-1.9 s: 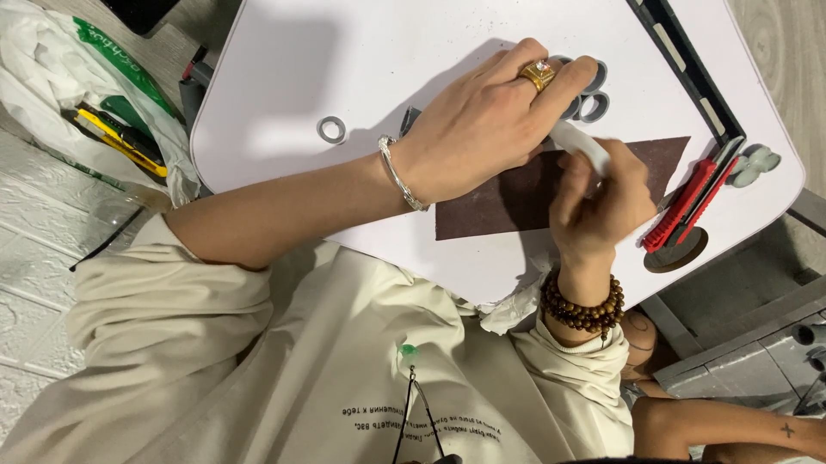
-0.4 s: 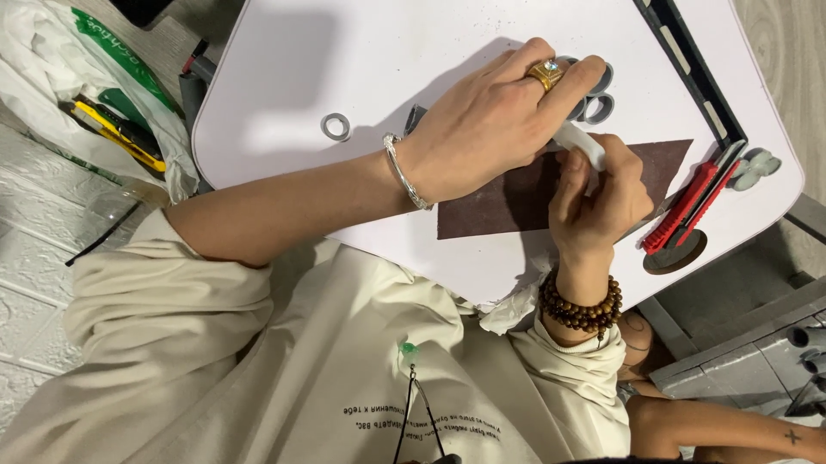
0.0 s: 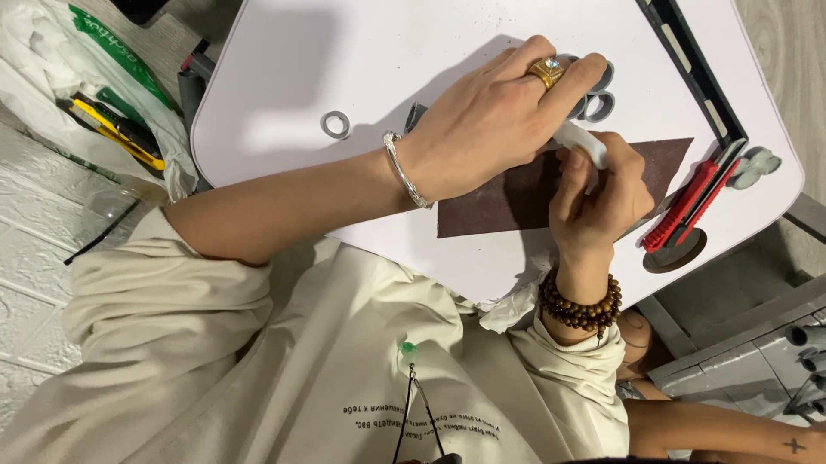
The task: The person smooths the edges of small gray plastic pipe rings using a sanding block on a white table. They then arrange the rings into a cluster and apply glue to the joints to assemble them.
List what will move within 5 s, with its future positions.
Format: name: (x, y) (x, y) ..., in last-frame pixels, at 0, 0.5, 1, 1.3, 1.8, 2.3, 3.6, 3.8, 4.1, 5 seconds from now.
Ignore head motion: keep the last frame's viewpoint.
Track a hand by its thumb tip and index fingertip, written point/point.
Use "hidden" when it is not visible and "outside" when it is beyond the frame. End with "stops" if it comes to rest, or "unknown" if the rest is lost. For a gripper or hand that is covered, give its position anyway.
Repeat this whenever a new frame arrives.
small white glue bottle: (582, 142) (585, 144) (597, 154) (582, 143) (584, 143) (592, 152) (594, 140) (592, 140) (600, 152) (595, 138)
right hand: (582, 144)/(600, 138) (591, 149)/(608, 141) (594, 155)/(615, 147) (589, 148)/(605, 143) (593, 150)/(609, 142) (588, 147)/(601, 145) (602, 143)/(615, 141) (604, 146)/(618, 140) (600, 148)/(613, 141) (608, 149)/(619, 137)

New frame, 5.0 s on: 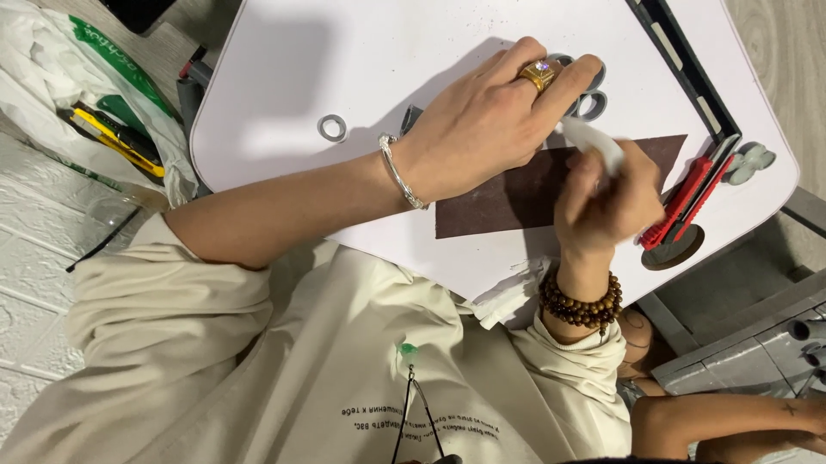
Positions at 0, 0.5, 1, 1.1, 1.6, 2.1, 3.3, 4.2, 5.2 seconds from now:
small white glue bottle: (592, 142) (587, 149) (719, 163) (757, 174) (755, 181) (744, 158) outside (688, 89) (627, 91)
left hand: (538, 101)/(591, 59) (531, 104)/(588, 65) (525, 112)/(588, 61) (525, 116)/(590, 48) (557, 75)/outside (598, 47)/outside (558, 55)/outside (540, 73)/outside (551, 72)/outside
right hand: (605, 153)/(617, 141) (591, 149)/(603, 147) (733, 181)/(745, 162) (759, 187)/(784, 170) (758, 189)/(781, 185) (744, 166)/(753, 168) outside (708, 94)/(705, 95) (623, 83)/(641, 85)

